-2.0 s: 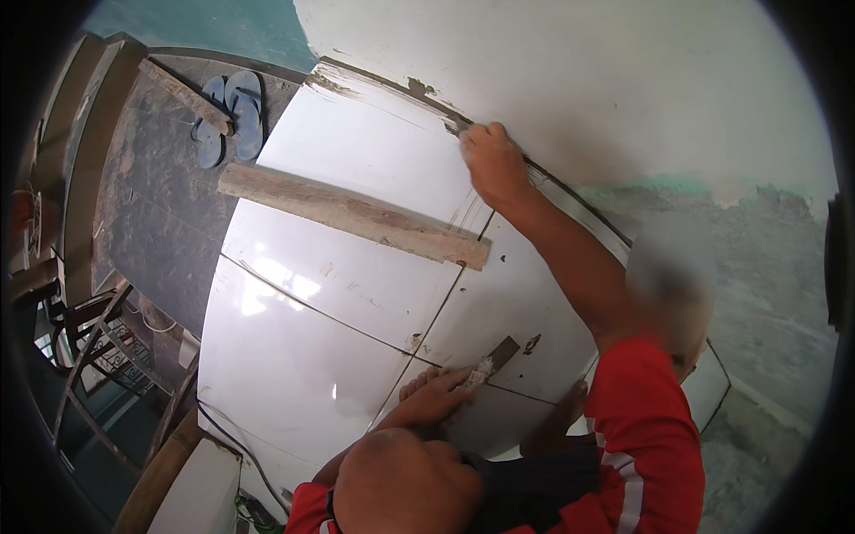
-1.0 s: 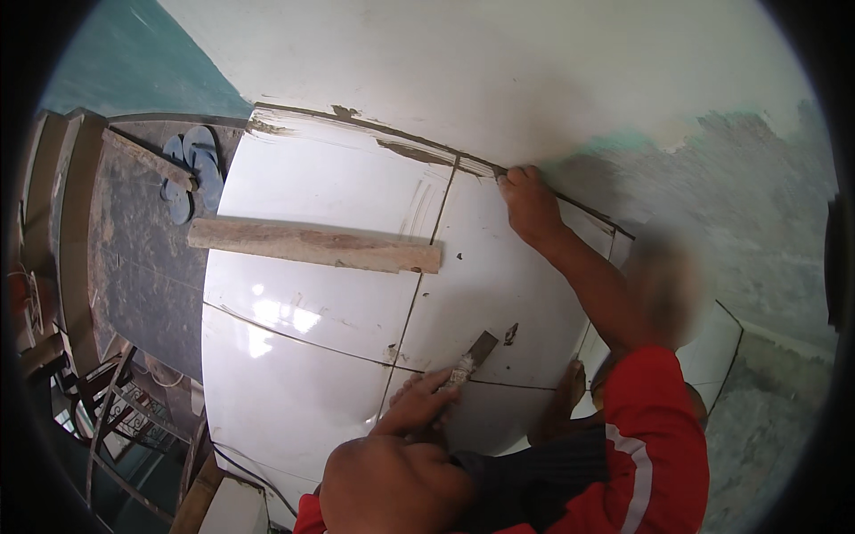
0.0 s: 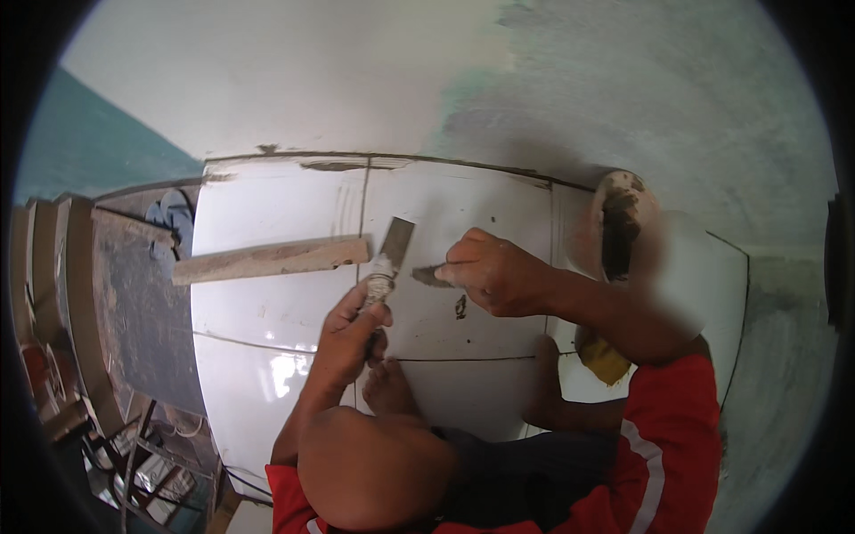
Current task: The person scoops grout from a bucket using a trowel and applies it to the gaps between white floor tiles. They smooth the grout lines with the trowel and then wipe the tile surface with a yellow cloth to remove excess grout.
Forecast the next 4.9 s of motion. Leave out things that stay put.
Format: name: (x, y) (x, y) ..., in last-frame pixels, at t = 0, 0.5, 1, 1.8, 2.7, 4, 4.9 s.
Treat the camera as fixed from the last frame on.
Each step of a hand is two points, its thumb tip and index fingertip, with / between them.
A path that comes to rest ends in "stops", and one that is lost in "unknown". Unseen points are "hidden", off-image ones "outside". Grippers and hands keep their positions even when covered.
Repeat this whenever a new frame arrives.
narrow putty knife with crusted handle: (381, 280) (568, 233) (603, 239) (595, 223) (618, 213) (624, 207) (453, 362)
wide-bladed grout scraper: (433, 275) (693, 215) (666, 226) (663, 228) (662, 226) (697, 230) (327, 167)
pink grout bucket: (620, 234) (620, 234) (609, 234) (605, 234) (602, 234) (613, 221) (613, 221)
left hand: (375, 307)/(377, 278) (573, 243)/(554, 241) (610, 241)/(602, 245) (596, 218)/(595, 222) (618, 219)/(618, 224) (597, 231)/(625, 206) (444, 388)/(441, 362)
right hand: (473, 284)/(442, 272) (691, 221)/(691, 207) (667, 236)/(668, 222) (664, 236)/(665, 222) (665, 235)/(664, 222) (707, 245)/(698, 212) (345, 179)/(340, 171)

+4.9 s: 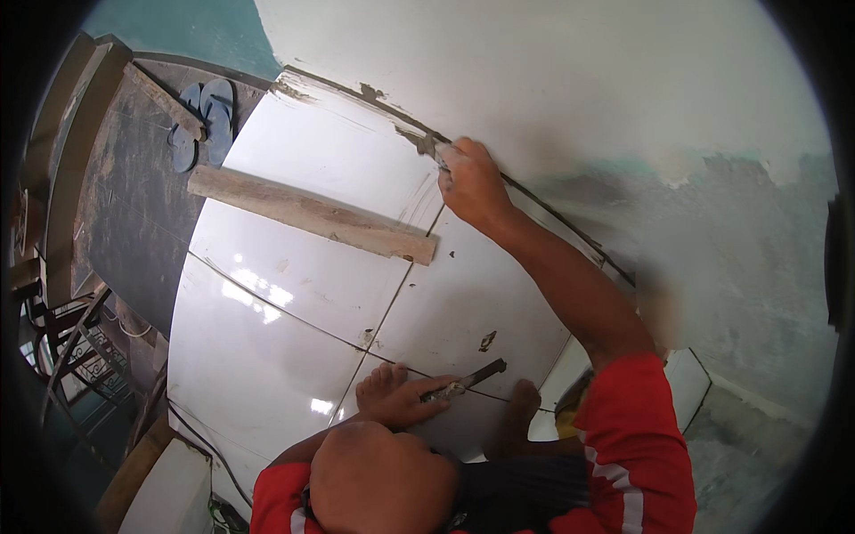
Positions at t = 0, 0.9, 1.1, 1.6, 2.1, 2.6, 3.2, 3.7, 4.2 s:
narrow putty knife with crusted handle: (458, 387) (458, 387) (456, 386) (452, 386) (400, 317) (386, 292) (442, 356) (437, 369) (440, 365)
wide-bladed grout scraper: (433, 148) (487, 174) (439, 149) (497, 181) (459, 216) (456, 276) (399, 163) (281, 82) (457, 155)
left hand: (441, 409)/(444, 381) (445, 407)/(456, 384) (440, 407)/(452, 384) (440, 406)/(451, 382) (395, 338)/(402, 318) (381, 311)/(394, 290) (429, 374)/(435, 354) (432, 384)/(440, 365) (428, 386)/(433, 368)
right hand: (445, 170)/(444, 159) (491, 194)/(489, 186) (448, 175)/(446, 169) (500, 201)/(496, 197) (471, 241)/(466, 212) (477, 301)/(464, 277) (419, 187)/(407, 175) (297, 105)/(297, 100) (459, 180)/(455, 173)

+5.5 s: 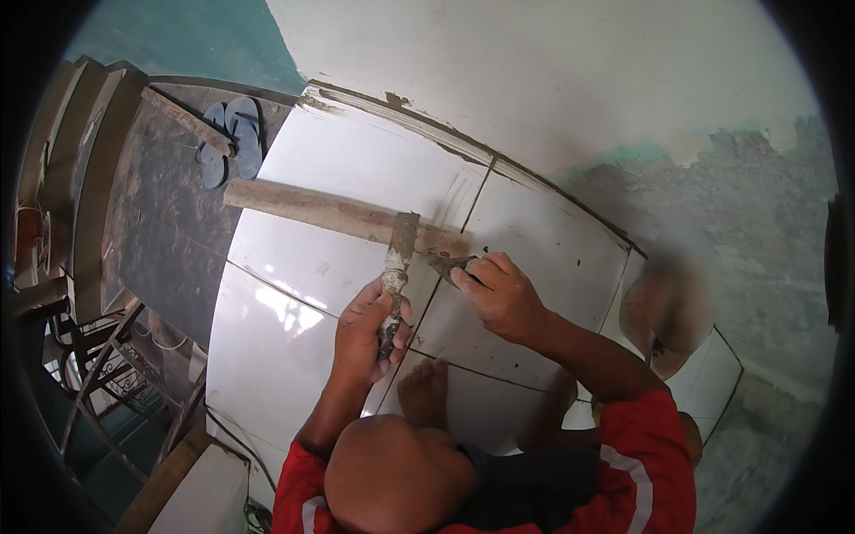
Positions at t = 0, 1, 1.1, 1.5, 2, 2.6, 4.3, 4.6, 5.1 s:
narrow putty knife with crusted handle: (395, 276) (376, 284) (384, 300) (359, 281) (336, 304) (338, 306) (632, 318) (668, 312) (683, 341)
wide-bladed grout scraper: (448, 267) (433, 251) (432, 205) (382, 237) (335, 128) (333, 112) (658, 326) (677, 358) (693, 315)
left hand: (387, 294)/(401, 276) (375, 307)/(383, 285) (378, 319)/(385, 297) (350, 297)/(363, 279) (336, 319)/(337, 298) (341, 320)/(341, 301) (622, 321)/(628, 316) (663, 321)/(659, 315) (684, 353)/(672, 345)
right hand: (478, 289)/(460, 266) (454, 264)/(441, 243) (444, 225)/(436, 203) (417, 260)/(394, 244) (333, 134)/(346, 130) (335, 112)/(338, 124) (664, 336)/(654, 333) (679, 367)/(676, 365) (691, 323)/(695, 316)

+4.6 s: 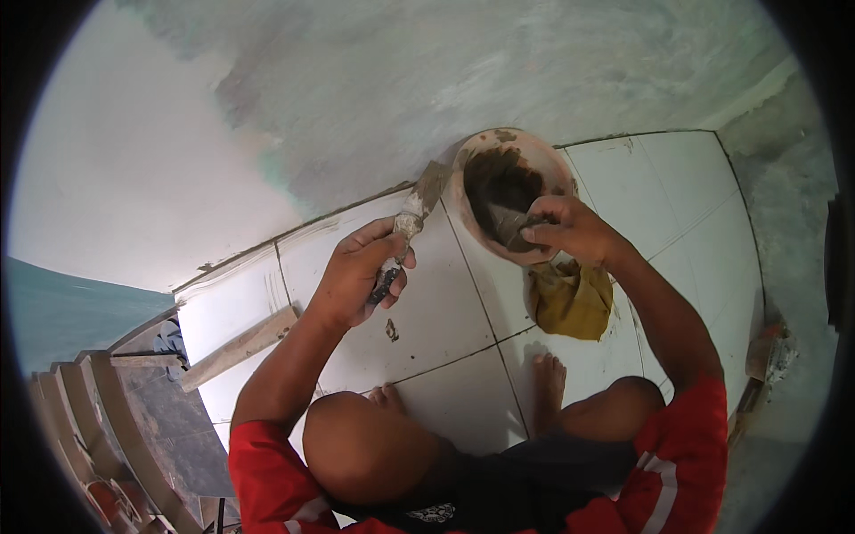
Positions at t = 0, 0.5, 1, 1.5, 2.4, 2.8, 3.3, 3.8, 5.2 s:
narrow putty knife with crusted handle: (409, 222) (491, 210) (508, 223) (505, 225) (489, 223) (483, 226) (495, 227) (547, 226) hidden
wide-bladed grout scraper: (514, 227) (510, 170) (534, 204) (524, 208) (555, 185) (550, 196) hidden hidden hidden
pink grout bucket: (514, 195) (514, 195) (514, 195) (514, 195) (514, 195) (514, 195) (511, 193) (588, 206) (716, 394)
left hand: (398, 238)/(413, 230) (496, 222)/(490, 224) (517, 231)/(502, 223) (495, 259)/(495, 228) (493, 240)/(480, 229) (485, 227)/(464, 230) (486, 218)/(471, 219) (413, 196)/(394, 176) (496, 280)/(485, 241)
right hand: (522, 233)/(526, 232) (518, 177)/(518, 167) (543, 202)/(531, 198) (540, 206)/(527, 198) (556, 190)/(554, 174) (547, 200)/(547, 183) (548, 201)/(560, 186) (610, 249)/(603, 238) (573, 297)/(572, 295)

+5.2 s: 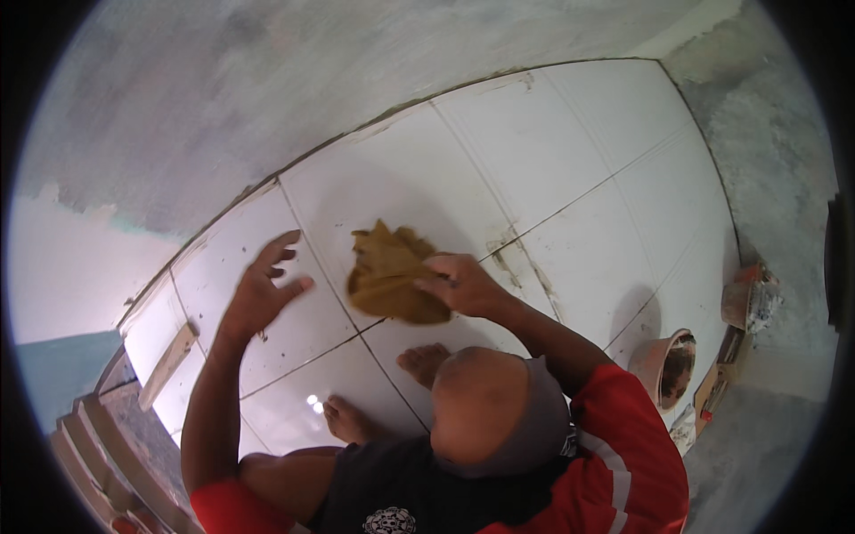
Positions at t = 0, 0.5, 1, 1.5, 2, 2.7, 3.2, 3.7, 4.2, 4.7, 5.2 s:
yellow cloth: (397, 276) (362, 271) (536, 182) (571, 183) (564, 120) (572, 110) (566, 109) (510, 102) (536, 96) (523, 129) (545, 156)
left hand: (307, 279)/(297, 238) (347, 294)/(344, 252) (324, 240)/(310, 198) (285, 299)/(272, 273) (305, 296)/(290, 260) (274, 344)/(257, 306) (255, 350)/(240, 318) (257, 331)/(242, 305) (249, 339)/(233, 316) (247, 331)/(232, 307) (235, 340)/(225, 316)
right hand: (419, 282)/(426, 277) (402, 173)/(395, 192) (608, 106)/(585, 114) (546, 145)/(549, 145) (513, 102)/(526, 95) (523, 99)/(525, 92) (523, 92)/(523, 87) (471, 123)/(473, 112) (489, 117)/(491, 99) (500, 158)/(505, 151) (520, 129)/(530, 116)

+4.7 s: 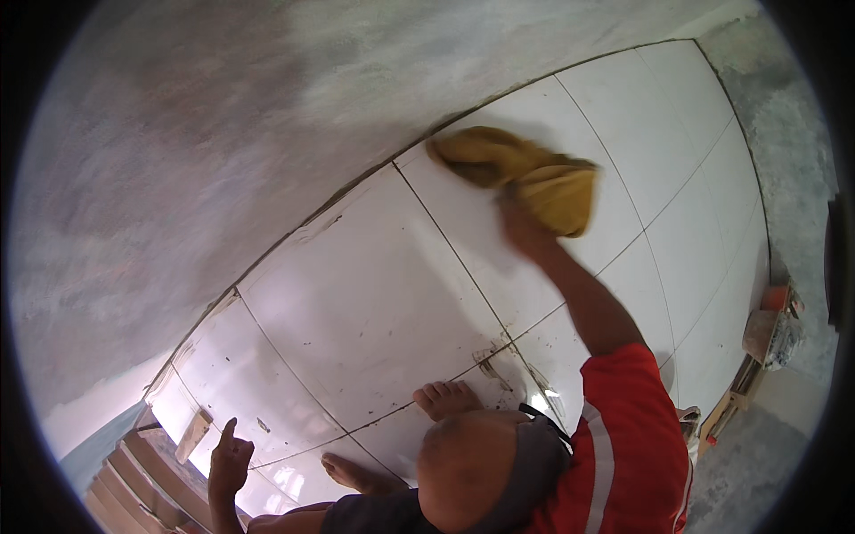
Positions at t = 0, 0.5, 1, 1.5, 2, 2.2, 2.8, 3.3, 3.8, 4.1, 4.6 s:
yellow cloth: (525, 175) (553, 214) (510, 197) (535, 183) (542, 158) (518, 180) (452, 231) (417, 261) (549, 173) (529, 205) (455, 237)
left hand: (248, 451)/(231, 424) (242, 449)/(228, 423) (243, 460)/(229, 437) (239, 475)/(224, 454) (242, 467)/(225, 445) (242, 460)/(224, 439) (241, 467)/(222, 444) (238, 450)/(219, 426) (243, 482)/(223, 461) (239, 470)/(221, 452) (237, 456)/(218, 433)
right hand: (495, 213)/(503, 197) (521, 167)/(535, 144) (465, 152)/(471, 130) (500, 125)/(507, 106) (525, 97)/(535, 86) (480, 127)/(488, 110) (398, 188)/(407, 161) (352, 234)/(353, 216) (530, 114)/(544, 102) (491, 189)/(490, 164) (397, 208)/(397, 186)

